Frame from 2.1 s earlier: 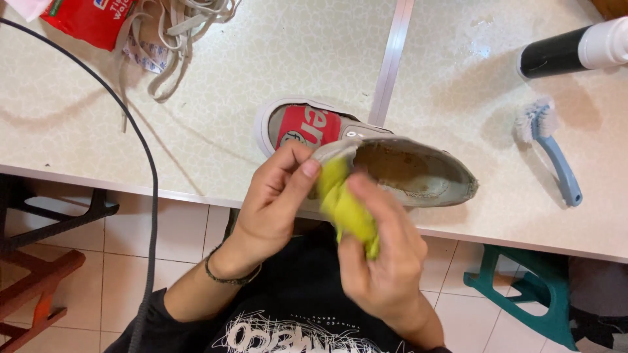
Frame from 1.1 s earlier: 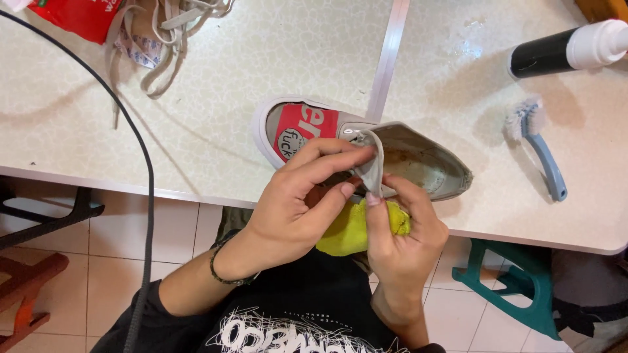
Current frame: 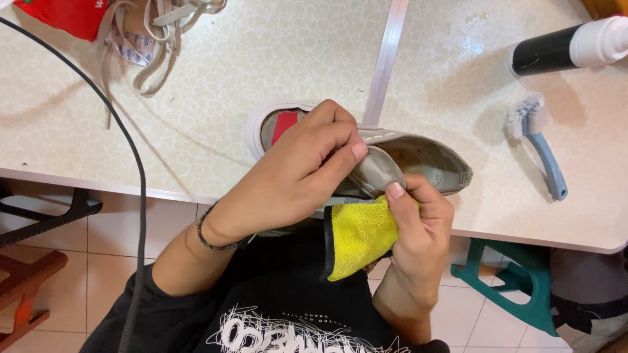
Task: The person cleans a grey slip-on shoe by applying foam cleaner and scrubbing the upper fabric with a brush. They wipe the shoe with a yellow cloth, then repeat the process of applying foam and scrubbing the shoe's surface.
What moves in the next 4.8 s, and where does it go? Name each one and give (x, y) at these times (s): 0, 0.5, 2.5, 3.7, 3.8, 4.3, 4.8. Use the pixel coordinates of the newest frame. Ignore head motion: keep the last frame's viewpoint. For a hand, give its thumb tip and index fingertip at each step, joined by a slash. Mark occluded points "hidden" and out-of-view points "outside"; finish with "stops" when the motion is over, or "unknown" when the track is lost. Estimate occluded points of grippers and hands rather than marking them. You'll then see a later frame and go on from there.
black and white foam cleaner bottle: (571, 48) (571, 48) (571, 48) (516, 208) (426, 233) (386, 228) (387, 224)
left hand: (364, 147)/(341, 173) (361, 151)/(353, 170) (365, 193)/(329, 189) (350, 186)/(358, 187) (344, 192)/(345, 199) (346, 199)/(345, 201) (347, 201)/(343, 201)
right hand: (393, 187)/(382, 189) (391, 189)/(379, 191) (621, 176)/(614, 181) (533, 240)/(603, 174) (425, 260)/(464, 216) (353, 231)/(396, 204) (353, 230)/(399, 201)

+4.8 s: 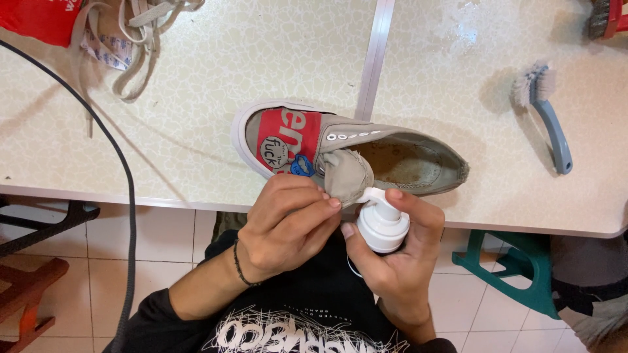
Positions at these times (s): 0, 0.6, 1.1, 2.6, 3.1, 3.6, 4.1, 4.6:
black and white foam cleaner bottle: (380, 227) (427, 225) hidden (612, 110) stops
blue brush with white bristles: (546, 112) (546, 112) (546, 112) (403, 214) (397, 217) (426, 193) (388, 203) (430, 193)
left hand: (340, 203)/(335, 203) (329, 197)/(318, 195) (332, 175)/(323, 176) (329, 202)/(330, 198) (326, 200)/(327, 197) (322, 202)/(324, 200) (304, 173)/(315, 200) (333, 170)/(342, 178)
right hand: (348, 230)/(394, 200) (404, 220)/(475, 177) unknown

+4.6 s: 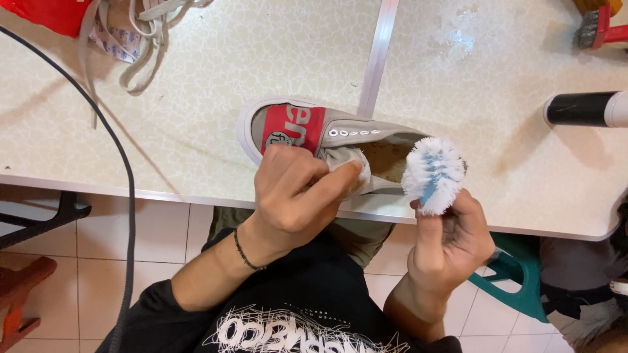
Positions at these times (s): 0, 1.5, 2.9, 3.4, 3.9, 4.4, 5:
blue brush with white bristles: (433, 186) (390, 188) (376, 198) (392, 178) (398, 184) (411, 182) (435, 190)
left hand: (340, 163)/(348, 171) (338, 160)/(335, 199) (346, 172)/(332, 189) (347, 174)/(333, 192) (350, 170)/(344, 192) (352, 169)/(346, 189) (332, 193)/(328, 207)
right hand: (428, 199)/(434, 188) (392, 198)/(396, 196) (387, 204)/(391, 199) (393, 198)/(398, 194) (394, 198)/(396, 201) (396, 193)/(397, 195) (426, 196)/(434, 192)

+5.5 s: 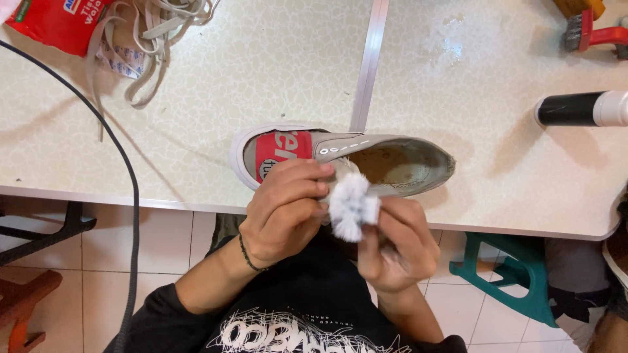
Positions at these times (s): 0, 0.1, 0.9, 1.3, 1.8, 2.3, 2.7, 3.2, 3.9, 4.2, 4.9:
grey canvas shoe with red patch: (341, 163) (342, 164) (341, 164) (339, 164) (341, 161) (340, 161) (340, 158) (332, 155) stops
blue brush with white bristles: (357, 211) (388, 190) (387, 212) (378, 180) (374, 187) (367, 208) (358, 215) (351, 186) (350, 168) (362, 157) (361, 172)
left hand: (327, 202)/(322, 206) (327, 200)/(322, 203) (339, 187)/(333, 194) (338, 193)/(334, 199) (331, 182)/(326, 193) (326, 179)/(315, 193) (331, 183)/(319, 194) (320, 189)/(297, 196) (314, 178)/(308, 164) (298, 170)/(312, 164) (306, 174)/(327, 166)
right hand: (374, 222)/(377, 211) (382, 207)/(389, 198) (387, 204)/(389, 203) (377, 202)/(379, 203) (382, 197)/(382, 203) (382, 208)/(378, 213) (379, 214)/(373, 218) (367, 194)/(377, 193) (352, 187)/(358, 175) (364, 181)/(368, 173) (369, 177)/(371, 176)

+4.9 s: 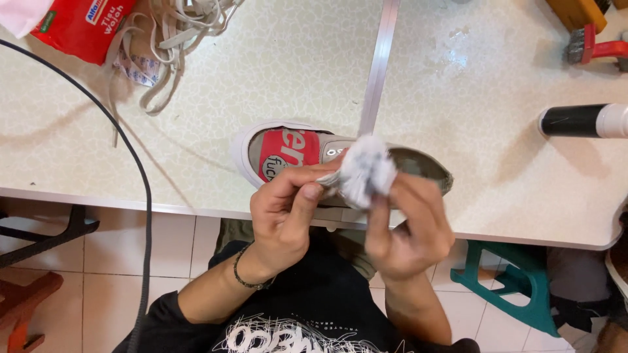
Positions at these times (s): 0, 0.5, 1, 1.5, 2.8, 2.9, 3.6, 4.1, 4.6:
grey canvas shoe with red patch: (341, 163) (347, 162) (348, 163) (352, 166) (359, 170) (360, 165) (362, 166) stops
blue brush with white bristles: (371, 179) (350, 199) (371, 177) (359, 199) (372, 171) (379, 167) (380, 179) (382, 166) (360, 181)
left hand: (318, 181)/(337, 174) (324, 184)/(343, 170) (333, 183)/(346, 165) (328, 183)/(342, 170) (299, 171)/(318, 175) (302, 168)/(322, 172) (312, 179)/(323, 176) (308, 183)/(320, 180) (308, 186)/(322, 183)
right hand: (379, 185)/(380, 184) (373, 199)/(376, 197) (383, 178)/(385, 187) (378, 186)/(379, 195) (386, 177)/(386, 177) (389, 177)/(389, 179) (382, 194)/(386, 185) (383, 185)/(385, 178) (372, 197)/(375, 192)

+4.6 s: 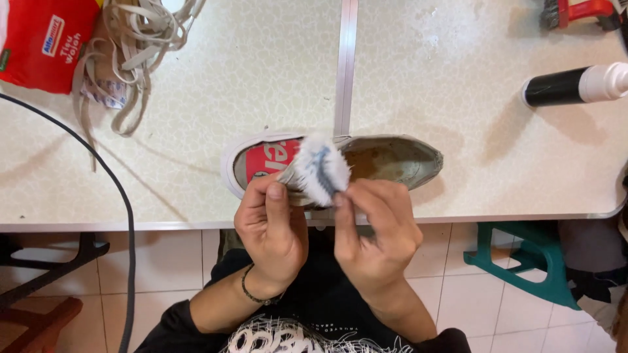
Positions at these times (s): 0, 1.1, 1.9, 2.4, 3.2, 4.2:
blue brush with white bristles: (326, 178) (322, 187) (325, 182) (314, 193) (346, 183) (352, 176)
left hand: (275, 189)/(292, 185) (287, 201)/(294, 194) (285, 195)/(296, 190) (281, 191)/(291, 191) (294, 197)/(306, 184) (299, 197)/(309, 188)
right hand: (340, 193)/(342, 188) (337, 201)/(341, 196) (341, 194)/(344, 188) (337, 200)/(341, 195) (352, 194)/(357, 186) (356, 191)/(360, 185)

